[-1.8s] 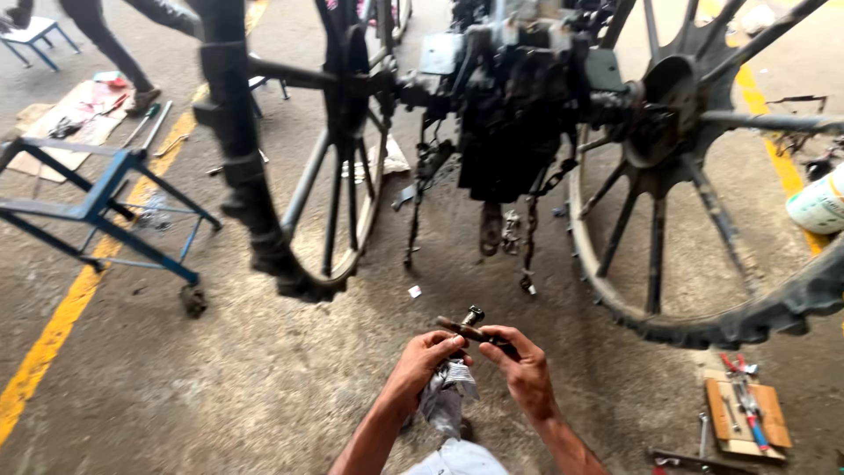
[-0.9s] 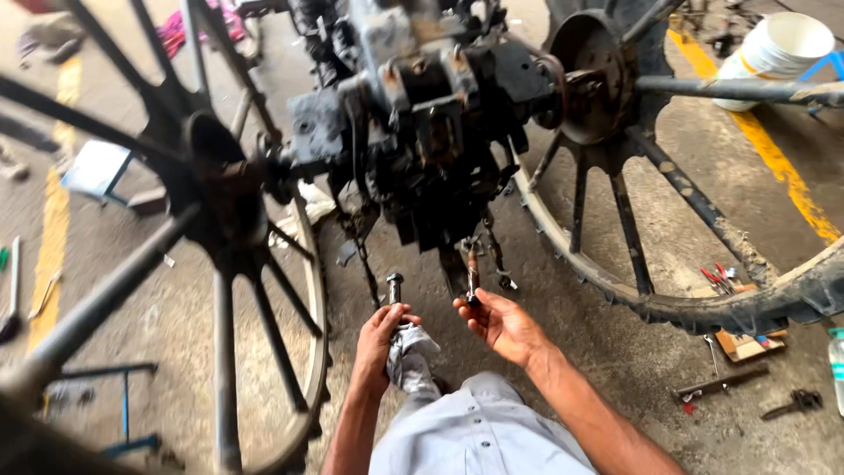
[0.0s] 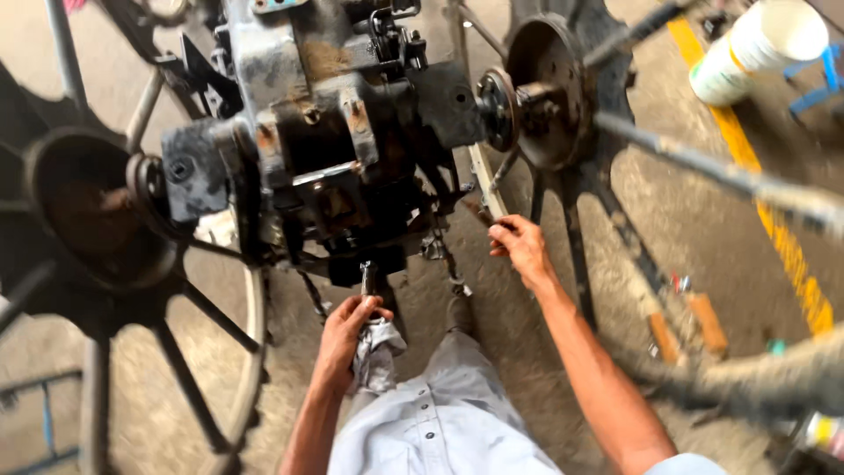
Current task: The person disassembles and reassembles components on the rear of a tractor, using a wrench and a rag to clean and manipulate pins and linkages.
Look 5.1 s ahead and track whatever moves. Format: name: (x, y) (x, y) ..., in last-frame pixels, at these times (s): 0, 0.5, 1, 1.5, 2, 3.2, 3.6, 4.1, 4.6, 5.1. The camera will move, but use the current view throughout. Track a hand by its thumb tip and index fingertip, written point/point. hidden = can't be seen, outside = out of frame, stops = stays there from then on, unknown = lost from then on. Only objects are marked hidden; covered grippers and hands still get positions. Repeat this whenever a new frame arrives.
crumpled grey-white rag: (377, 354) (432, 322) (433, 323) (439, 319) (444, 317) (436, 321) (433, 330) (436, 320) stops
shiny steel linkage pin: (367, 281) (408, 258) (406, 260) (414, 254) (420, 255) (410, 260) (406, 266) (413, 265) stops
rusty linkage pin: (480, 215) (467, 214) (463, 212) (457, 217) (451, 221) (455, 220) (452, 224) (448, 226) (454, 226) (449, 220)
left hand: (370, 300)/(380, 301) (416, 272)/(421, 276) (415, 273)/(419, 277) (424, 270)/(427, 273) (430, 271)/(433, 274) (421, 275)/(424, 277) (416, 280)/(422, 281) (421, 277)/(425, 275) stops
right hand: (495, 228)/(493, 223) (483, 216)/(477, 210) (478, 212)/(470, 204) (470, 208)/(461, 210) (463, 209)/(457, 216) (461, 203)/(462, 217) (458, 216)/(471, 231) (459, 214)/(473, 235) (460, 206)/(470, 229) (461, 200)/(461, 221)

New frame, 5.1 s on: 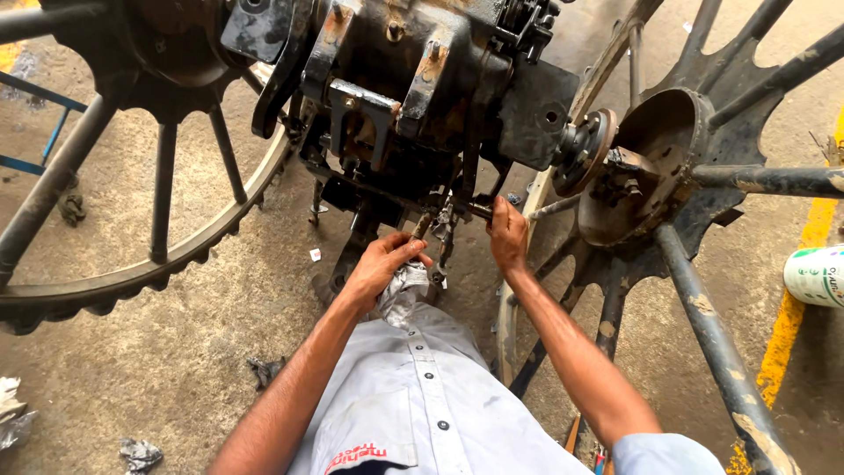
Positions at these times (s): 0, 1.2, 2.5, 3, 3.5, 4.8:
crumpled grey-white rag: (405, 289) (381, 291) (337, 292) (279, 280) (276, 268) (337, 281)
shiny steel linkage pin: (421, 228) (393, 222) (353, 224) (312, 217) (316, 204) (363, 220)
rusty linkage pin: (480, 211) (479, 214) (447, 229) (447, 226) (444, 229) (457, 238)
left hand: (420, 241)/(426, 245) (390, 240)/(398, 242) (349, 240)/(360, 244) (300, 234)/(315, 241) (302, 223)/(317, 230) (358, 234)/(369, 240)
right hand: (503, 201)/(490, 219) (497, 202)/(494, 225) (429, 234)/(424, 228) (428, 227)/(428, 225) (423, 233)/(419, 231) (444, 252)/(444, 251)

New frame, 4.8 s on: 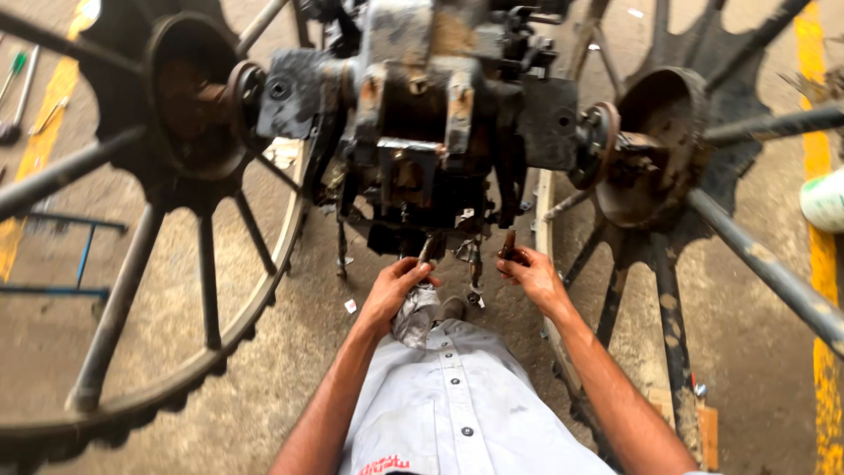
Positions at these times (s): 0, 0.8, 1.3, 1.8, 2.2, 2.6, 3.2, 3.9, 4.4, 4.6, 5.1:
crumpled grey-white rag: (417, 314) (289, 303) (294, 263) (263, 258) (273, 240) (279, 234) (289, 229) (293, 225) (296, 224) (297, 222) (288, 226)
shiny steel linkage pin: (426, 251) (337, 258) (333, 214) (338, 199) (342, 199) (340, 195) (338, 194) (342, 199) (340, 195) (338, 193) (324, 187)
rusty linkage pin: (509, 245) (384, 236) (404, 230) (392, 217) (383, 215) (391, 216) (382, 213) (391, 218) (383, 211) (385, 207) (367, 199)
black curved lift arm: (324, 139) (324, 139) (324, 139) (324, 139) (324, 139) (324, 139) (324, 139) (324, 139) (329, 114) (319, 105) (306, 109)
left hand: (427, 265)/(434, 268) (330, 271)/(335, 272) (327, 221)/(336, 232) (282, 212)/(298, 216) (293, 200)/(307, 192) (297, 197)/(310, 182) (310, 184)/(322, 173) (318, 184)/(328, 181) (321, 174)/(331, 181) (322, 169)/(319, 189) (312, 166)/(319, 192)
right hand: (501, 262)/(499, 260) (373, 258)/(368, 243) (382, 234)/(390, 225) (365, 215)/(382, 205) (362, 211)/(372, 206) (366, 206)/(376, 203) (360, 207)/(371, 201) (370, 204)/(383, 207) (371, 202)/(372, 208) (373, 193)/(374, 201) (355, 200)/(358, 194)

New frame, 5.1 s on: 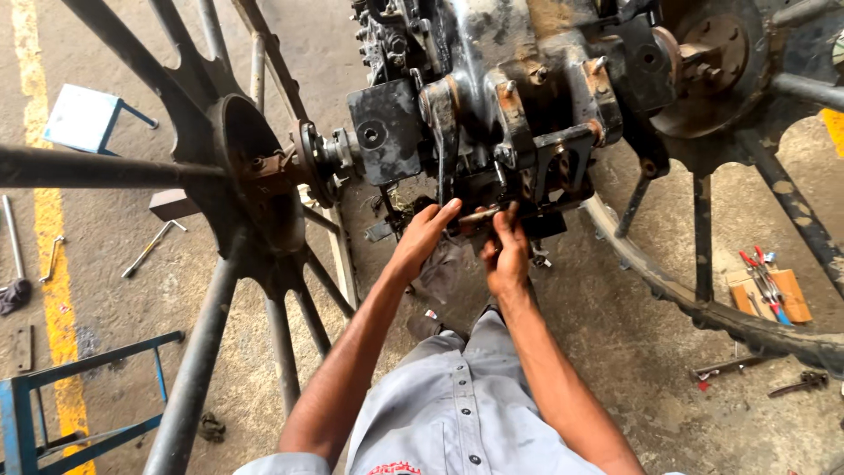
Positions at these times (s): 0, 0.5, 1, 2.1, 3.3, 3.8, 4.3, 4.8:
crumpled grey-white rag: (446, 267) (413, 272) (420, 276) (454, 298) (608, 278) (598, 261) (602, 253) (605, 247)
rusty linkage pin: (512, 211) (489, 212) hidden (587, 246) (679, 181) (631, 190) (627, 176) (624, 171)
left hand: (455, 201)/(452, 224) (447, 224)/(438, 229) (431, 221)/(439, 237) (455, 249)/(463, 255) (616, 236)/(606, 236) (594, 227)/(576, 220) (604, 206)/(571, 195) (611, 196)/(581, 182)
right hand: (502, 216)/(497, 210) (479, 218)/(472, 221) (455, 247)/(460, 217) (571, 258)/(565, 254) (650, 196)/(642, 193) (595, 199)/(587, 201) (599, 183)/(588, 186) (598, 178)/(589, 178)

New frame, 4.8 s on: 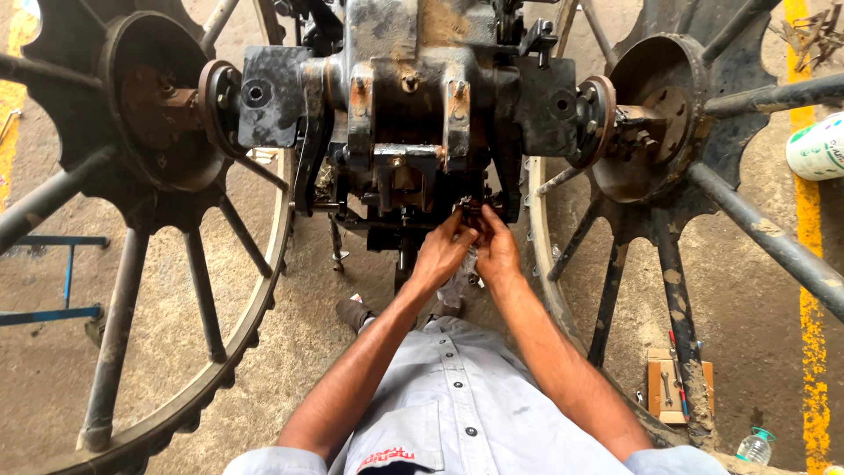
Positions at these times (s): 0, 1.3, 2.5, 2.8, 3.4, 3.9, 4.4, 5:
left hand: (472, 230)/(458, 208) (473, 190)/(469, 204) (465, 191)/(463, 203) (470, 191)/(467, 198) (467, 199)/(464, 214) (469, 193)/(468, 196) stops
right hand: (485, 210)/(479, 208) (533, 244)/(525, 239) (485, 273)/(486, 240) (491, 255)/(496, 214) (518, 249)/(515, 237) (520, 209)/(509, 218) (518, 196)/(503, 219) (513, 218)/(514, 210)

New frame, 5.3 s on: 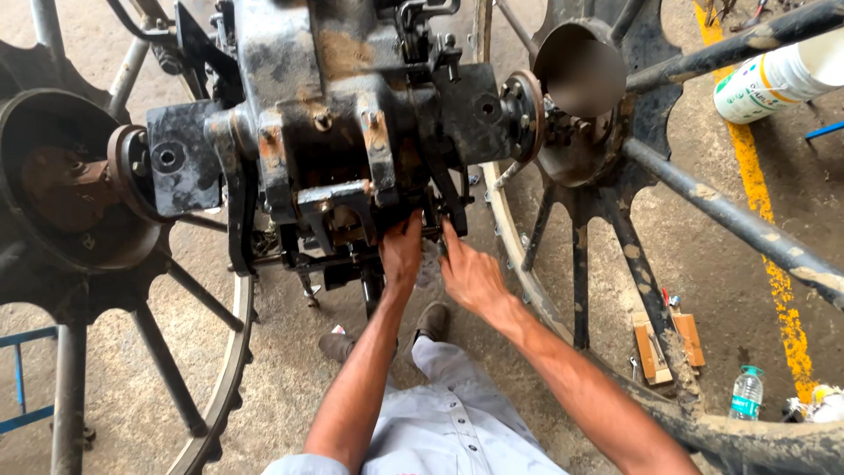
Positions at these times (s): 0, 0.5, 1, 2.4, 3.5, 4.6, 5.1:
crumpled grey-white rag: hidden hidden hidden hidden (399, 333) (469, 318) (452, 351)
dark steel lower link bar with chain: (449, 262) (449, 262) (449, 262) (449, 262) (449, 262) (450, 245) (466, 277)
left hand: (414, 213)/(415, 225) (419, 220)/(418, 225) (418, 213)/(420, 220) (417, 230)/(413, 229) (394, 319)/(393, 321) (463, 295)/(464, 295) (450, 333)/(448, 333)
right hand: (447, 260)/(452, 221) (447, 265)/(449, 222) (454, 281)/(447, 266) (495, 223)/(484, 226) (432, 372)/(418, 343) (447, 253)/(458, 235) (459, 280)/(466, 277)

